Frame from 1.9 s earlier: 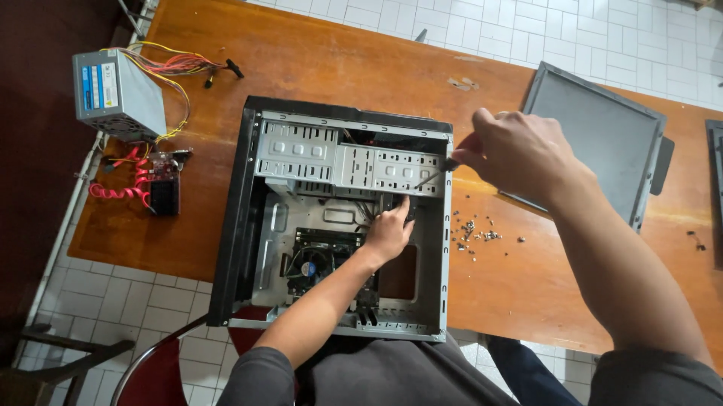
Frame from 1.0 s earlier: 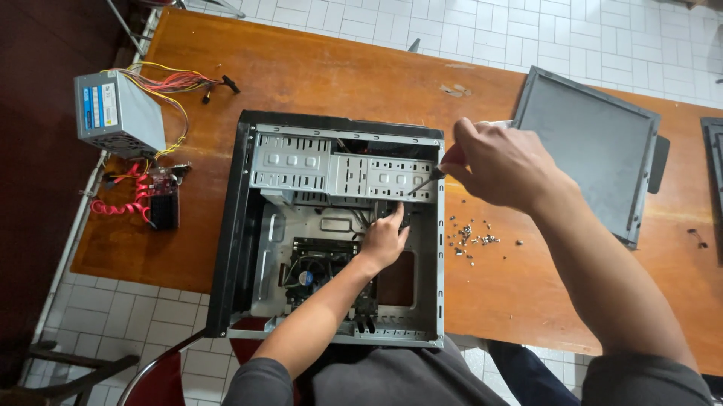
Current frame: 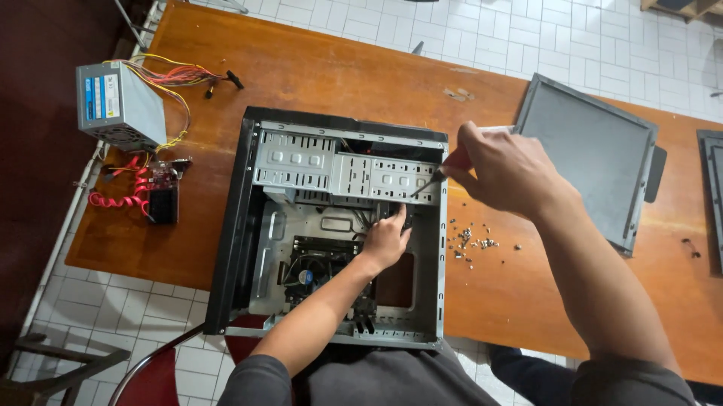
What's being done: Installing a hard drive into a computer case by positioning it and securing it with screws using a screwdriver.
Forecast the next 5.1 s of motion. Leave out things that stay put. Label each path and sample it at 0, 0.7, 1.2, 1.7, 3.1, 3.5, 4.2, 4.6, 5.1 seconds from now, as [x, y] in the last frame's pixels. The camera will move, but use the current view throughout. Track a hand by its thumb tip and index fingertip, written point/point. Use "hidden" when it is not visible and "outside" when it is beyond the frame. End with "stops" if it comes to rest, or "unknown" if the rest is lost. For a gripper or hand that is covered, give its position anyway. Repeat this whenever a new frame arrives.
red and black screwdriver: [441, 174] [443, 171] [441, 171] [447, 161] [446, 160] [447, 165] [445, 164] [447, 168] [444, 171]
right hand: [451, 172]/[467, 155] [452, 170]/[470, 155] [425, 175]/[426, 161] [431, 139]/[446, 165] [448, 145]/[442, 178] [466, 134]/[453, 173] [446, 126]/[436, 151] [452, 178]/[449, 153] [451, 178]/[452, 157]

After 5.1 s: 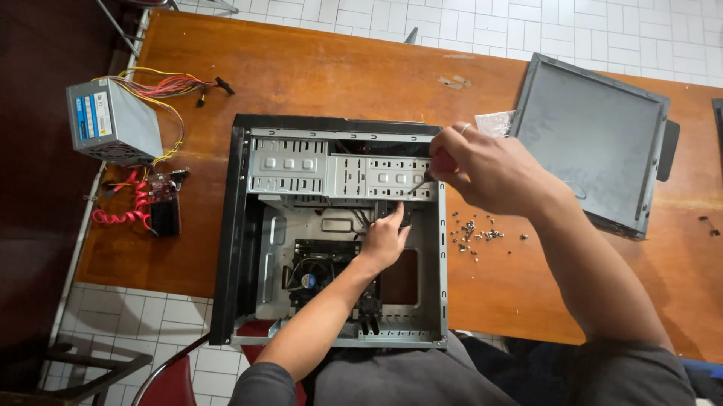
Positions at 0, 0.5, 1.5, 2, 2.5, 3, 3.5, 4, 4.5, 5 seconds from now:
red and black screwdriver: [435, 173] [430, 170] [437, 169] [440, 158] [440, 154] [428, 160] [442, 165] [436, 170] [430, 154] [430, 158]
right hand: [442, 179]/[442, 157] [435, 176]/[439, 146] [409, 168]/[411, 171] [418, 143]/[438, 168] [417, 138]/[434, 165] [424, 134]/[421, 161] [468, 124]/[451, 160] [426, 143]/[428, 173] [426, 122]/[424, 169] [419, 145]/[398, 160]

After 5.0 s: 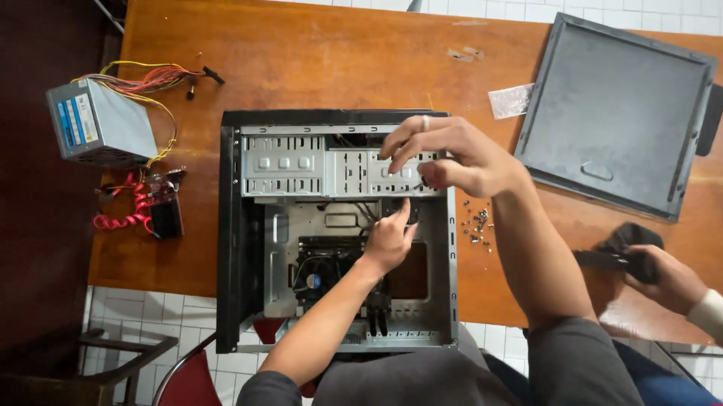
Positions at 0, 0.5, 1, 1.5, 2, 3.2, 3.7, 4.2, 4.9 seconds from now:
right hand: [417, 164]/[395, 179] [439, 129]/[442, 181] [451, 156]/[438, 190] [420, 181]/[431, 210] [451, 161]/[444, 169] [433, 167]/[438, 173] [432, 156]/[434, 186] [442, 148]/[440, 178] [450, 177]/[426, 180]

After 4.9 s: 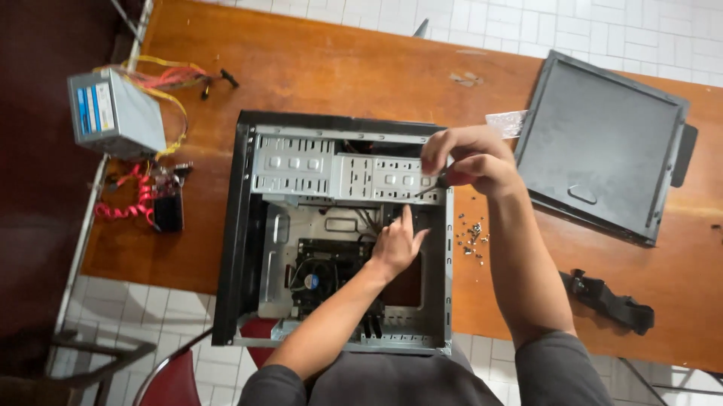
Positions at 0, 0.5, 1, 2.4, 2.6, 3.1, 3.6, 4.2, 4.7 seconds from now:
red and black screwdriver: [445, 180] [451, 185] [447, 182] [450, 166] [448, 165] [443, 166] [512, 196] [501, 270] [497, 299]
left hand: [423, 232]/[409, 209] [417, 230]/[409, 206] [415, 229]/[407, 205] [416, 230]/[410, 205] [416, 229]/[409, 204] [416, 231]/[409, 204] [420, 228]/[409, 207] [413, 230]/[420, 196] [413, 231]/[421, 196]
right hand: [457, 172]/[435, 174] [451, 169]/[439, 184] [447, 170]/[442, 195] [433, 151]/[442, 179] [429, 152]/[438, 180] [432, 135]/[439, 175] [592, 192]/[581, 216] [515, 274]/[513, 284] [485, 275]/[486, 280]

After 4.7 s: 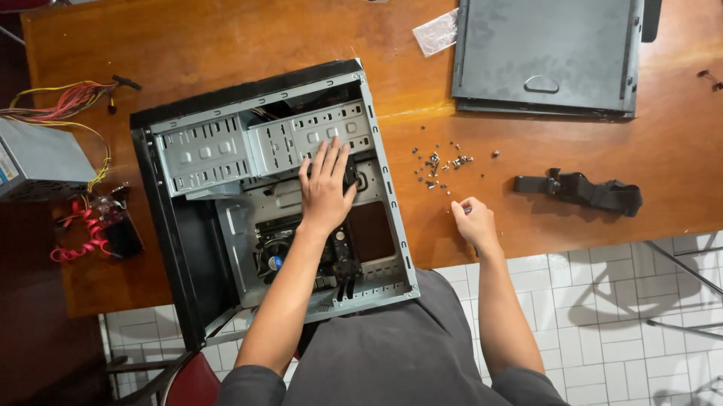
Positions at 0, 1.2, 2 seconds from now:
right hand: [451, 204]/[456, 209] [433, 174]/[435, 169] [460, 169]/[463, 179]

